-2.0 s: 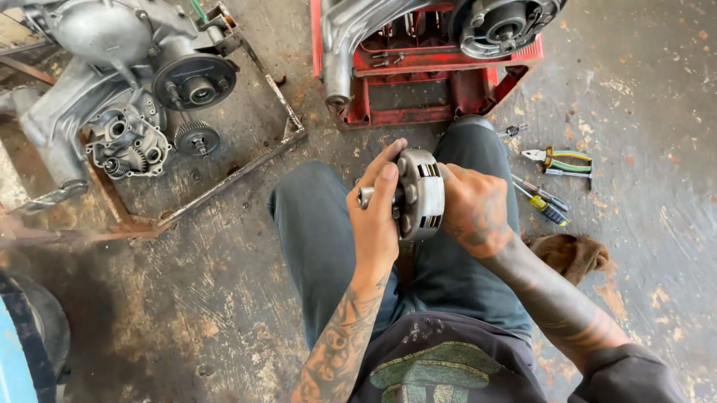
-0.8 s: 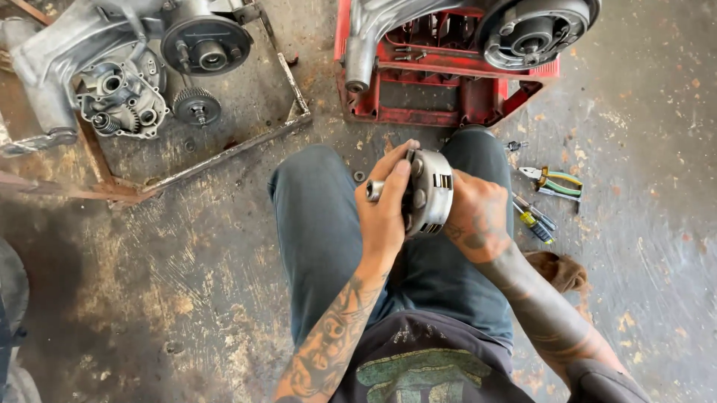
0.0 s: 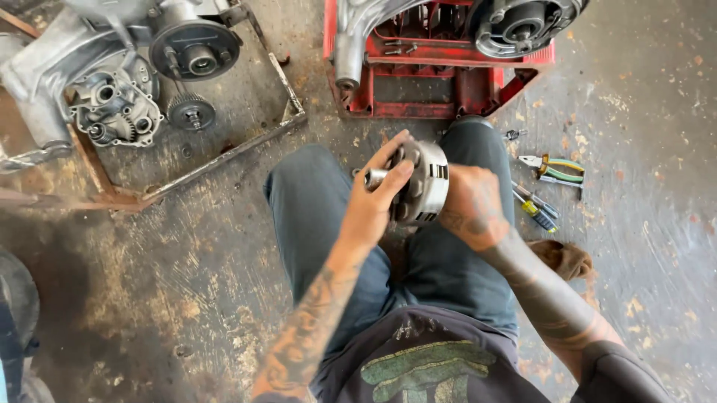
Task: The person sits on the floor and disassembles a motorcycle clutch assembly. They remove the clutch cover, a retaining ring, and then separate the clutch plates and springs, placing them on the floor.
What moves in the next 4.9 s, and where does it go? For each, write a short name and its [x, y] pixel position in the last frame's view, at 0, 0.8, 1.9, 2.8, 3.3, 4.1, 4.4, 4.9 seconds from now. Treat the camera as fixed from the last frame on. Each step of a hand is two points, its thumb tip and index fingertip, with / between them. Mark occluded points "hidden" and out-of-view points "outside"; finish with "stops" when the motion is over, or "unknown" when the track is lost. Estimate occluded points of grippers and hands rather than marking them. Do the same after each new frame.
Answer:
round metal clutch assembly: [419, 182] [404, 233] [394, 199] [286, 175] [217, 160] [184, 252] [166, 285] [147, 156]
left hand: [409, 166]/[406, 134] [415, 215]/[440, 199] [357, 182]/[395, 162] unknown
right hand: [430, 201]/[437, 189] [380, 269]/[399, 271] [395, 230]/[410, 178] [659, 236]/[651, 242] [522, 277]/[534, 278] [501, 272]/[509, 271] [514, 266]/[519, 270] [538, 295]/[549, 297]

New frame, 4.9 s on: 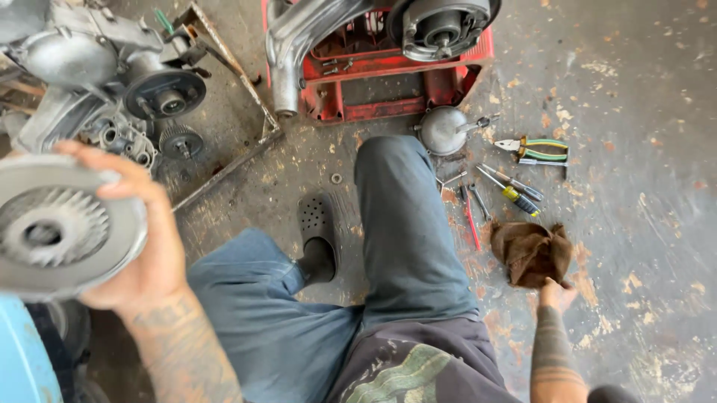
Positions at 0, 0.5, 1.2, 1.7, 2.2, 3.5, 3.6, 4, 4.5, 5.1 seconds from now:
round metal clutch assembly: [54, 226] [238, 142] [232, 101] [256, 107] [268, 122] [359, 119] [362, 115] [323, 112] [347, 116] [368, 127]
left hand: [39, 241]/[52, 158] [216, 145]/[253, 87] [220, 114]/[252, 64] [216, 106]/[258, 57] [246, 109]/[290, 85] [299, 104]/[374, 79] [309, 117]/[370, 75] [276, 117]/[312, 79] [311, 117]/[342, 94] [339, 138]/[363, 95]
right hand: [552, 283]/[565, 283] [600, 341]/[615, 342] [628, 339]/[636, 328] [403, 126]/[407, 58] [275, 180]/[295, 51] [342, 98]/[344, 58] [353, 93]/[354, 52] [303, 138]/[322, 48] [340, 134]/[363, 66] [391, 109]/[402, 82]

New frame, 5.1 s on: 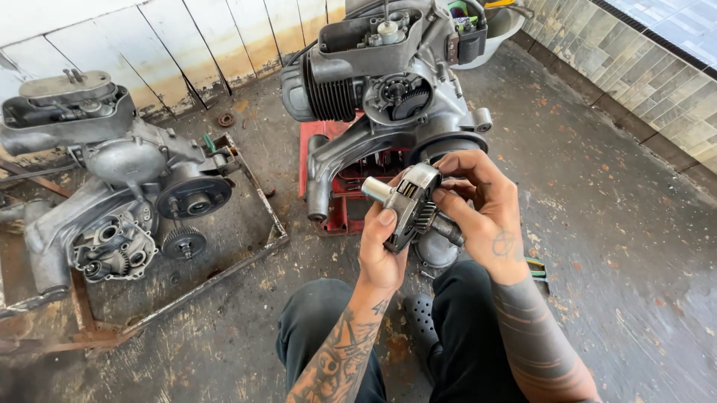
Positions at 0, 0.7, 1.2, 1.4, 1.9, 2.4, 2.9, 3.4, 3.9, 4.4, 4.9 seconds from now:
round metal clutch assembly: [412, 206] [389, 204] [376, 199] [354, 193] [317, 213] [366, 211] [375, 199] [369, 201] [370, 199] [375, 197] [385, 211]
left hand: [391, 214]/[408, 182] [368, 210]/[383, 190] [331, 195]/[359, 178] [301, 186]/[338, 165] [258, 196]/[348, 177] [318, 190]/[359, 183] [326, 183]/[358, 180] [355, 205]/[338, 176] [331, 200]/[344, 206] [348, 210]/[332, 191] [376, 235]/[346, 198]
right hand: [431, 193]/[439, 174] [407, 192]/[411, 170] [400, 207]/[406, 152] [455, 177]/[446, 125] [447, 178]/[434, 149] [386, 185]/[370, 179] [385, 176]/[383, 174] [384, 196]/[389, 186] [371, 202]/[380, 174] [408, 202]/[399, 161] [427, 221]/[406, 177]

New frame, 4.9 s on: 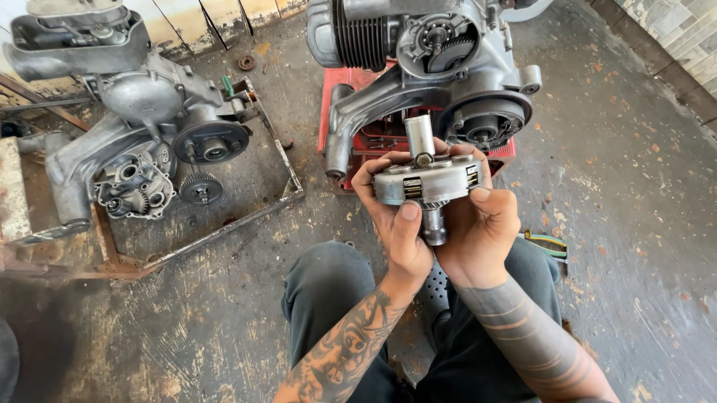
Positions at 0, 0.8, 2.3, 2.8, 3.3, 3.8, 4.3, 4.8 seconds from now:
round metal clutch assembly: [428, 181] [415, 184] [413, 156] [418, 160] [401, 162] [402, 163] [403, 162] [418, 168]
left hand: [418, 206]/[386, 163] [414, 200]/[376, 171] [389, 167]/[371, 123] [410, 172]/[380, 123] [389, 162]/[370, 126] [381, 159]/[373, 136] [370, 162]/[374, 146] [381, 181]/[384, 155]
right hand: [472, 197]/[454, 147] [467, 194]/[444, 160] [478, 147]/[416, 140] [480, 154]/[422, 158] [482, 148]/[418, 150] [492, 156]/[431, 152] [454, 173]/[439, 144] [457, 180]/[455, 138]

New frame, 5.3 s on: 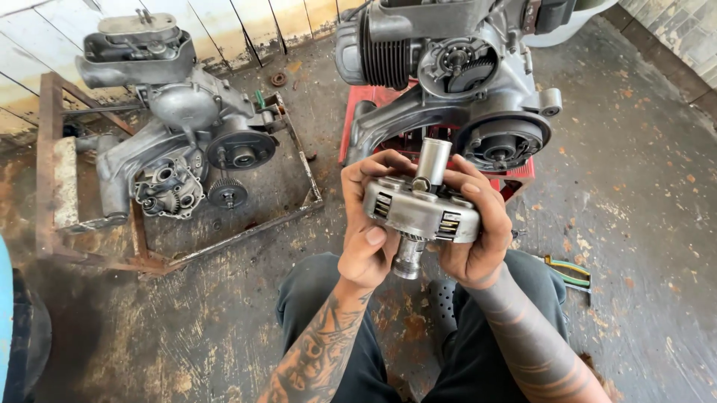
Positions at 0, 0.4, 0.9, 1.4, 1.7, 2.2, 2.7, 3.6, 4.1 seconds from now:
round metal clutch assembly: [421, 212] [436, 187] [433, 196] [441, 189] [451, 189] [455, 188] [446, 191] [438, 191] [436, 194]
left hand: [381, 236]/[383, 172] [432, 219]/[401, 183] [429, 215]/[408, 182] [439, 205]/[422, 169] [439, 212]/[425, 163] [445, 202]/[435, 165] [450, 211]/[429, 186] [453, 212]/[412, 184] [459, 217]/[416, 187]
right hand: [461, 216]/[462, 184] [483, 182]/[469, 142] [470, 188]/[477, 128] [493, 200]/[473, 155] [489, 212]/[486, 161] [478, 206]/[477, 146] [460, 205]/[474, 141] [464, 207]/[461, 141] [466, 210]/[451, 143]

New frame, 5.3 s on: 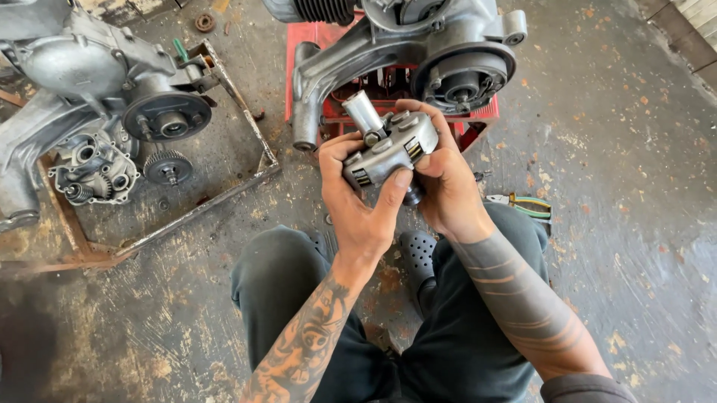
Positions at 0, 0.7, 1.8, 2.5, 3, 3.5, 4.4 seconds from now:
round metal clutch assembly: [390, 150] [372, 143] [369, 149] [261, 187] [239, 228] [221, 261] [370, 243]
yellow and black handled screwdriver: hidden hidden hidden hidden [509, 242] [492, 253] [422, 218]
left hand: [414, 174]/[367, 146] [340, 146]/[354, 141] [362, 158]/[341, 133] [229, 171]/[243, 141] [105, 205]/[109, 191] [184, 247]/[201, 223] [345, 220]/[352, 215]
right hand: [424, 171]/[404, 102] [445, 136]/[419, 83] [402, 142]/[388, 100] [548, 200]/[539, 198] [512, 297]/[517, 284] [500, 262]/[504, 255] [395, 272]/[413, 211]

